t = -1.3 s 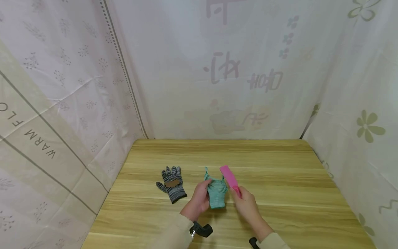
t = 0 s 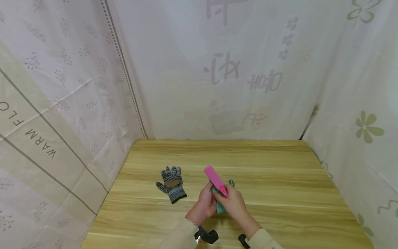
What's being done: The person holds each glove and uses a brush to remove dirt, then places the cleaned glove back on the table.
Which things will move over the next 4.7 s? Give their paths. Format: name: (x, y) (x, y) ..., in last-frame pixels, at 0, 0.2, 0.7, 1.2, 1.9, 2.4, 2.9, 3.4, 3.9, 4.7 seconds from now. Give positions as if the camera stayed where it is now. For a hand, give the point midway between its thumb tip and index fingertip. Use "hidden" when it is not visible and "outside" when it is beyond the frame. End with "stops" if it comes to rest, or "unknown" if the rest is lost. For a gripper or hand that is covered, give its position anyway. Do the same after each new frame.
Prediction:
pink brush: (216, 181) (216, 181) (215, 183) (216, 183) (218, 179) (219, 178) (220, 177) (222, 176) (229, 176) (233, 177)
left hand: (224, 181) (225, 182) (225, 185) (224, 184) (226, 189) (228, 194) (228, 192) (228, 193) (225, 188) (226, 185)
right hand: (223, 192) (224, 193) (224, 198) (225, 197) (228, 193) (227, 191) (228, 189) (232, 189) (236, 188) (239, 188)

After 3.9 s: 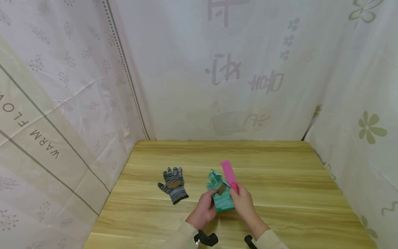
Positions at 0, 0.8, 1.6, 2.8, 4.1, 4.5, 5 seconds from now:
pink brush: (230, 176) (235, 177) (235, 177) (220, 184) stops
left hand: (226, 189) (227, 186) (219, 182) (224, 182) (223, 183) stops
right hand: (238, 188) (241, 189) (241, 188) (229, 195) stops

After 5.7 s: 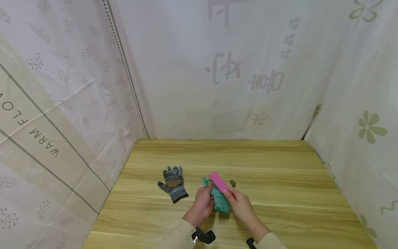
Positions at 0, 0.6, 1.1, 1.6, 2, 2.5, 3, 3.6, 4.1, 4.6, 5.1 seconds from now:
left hand: (220, 183) (218, 181) (220, 183) (218, 182) (217, 183) (218, 184) (218, 182) (219, 181) (216, 183) (214, 182) (212, 182)

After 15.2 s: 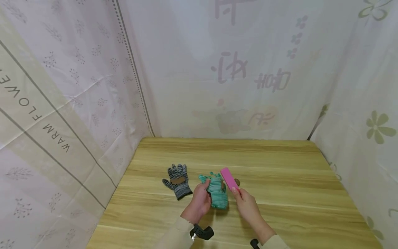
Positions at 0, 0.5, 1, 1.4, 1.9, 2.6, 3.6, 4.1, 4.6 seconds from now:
pink brush: (231, 181) (227, 182) (226, 183) (229, 181) (229, 181) (223, 179) stops
right hand: (241, 193) (237, 192) (237, 194) (239, 192) (240, 192) (233, 189) (235, 192) stops

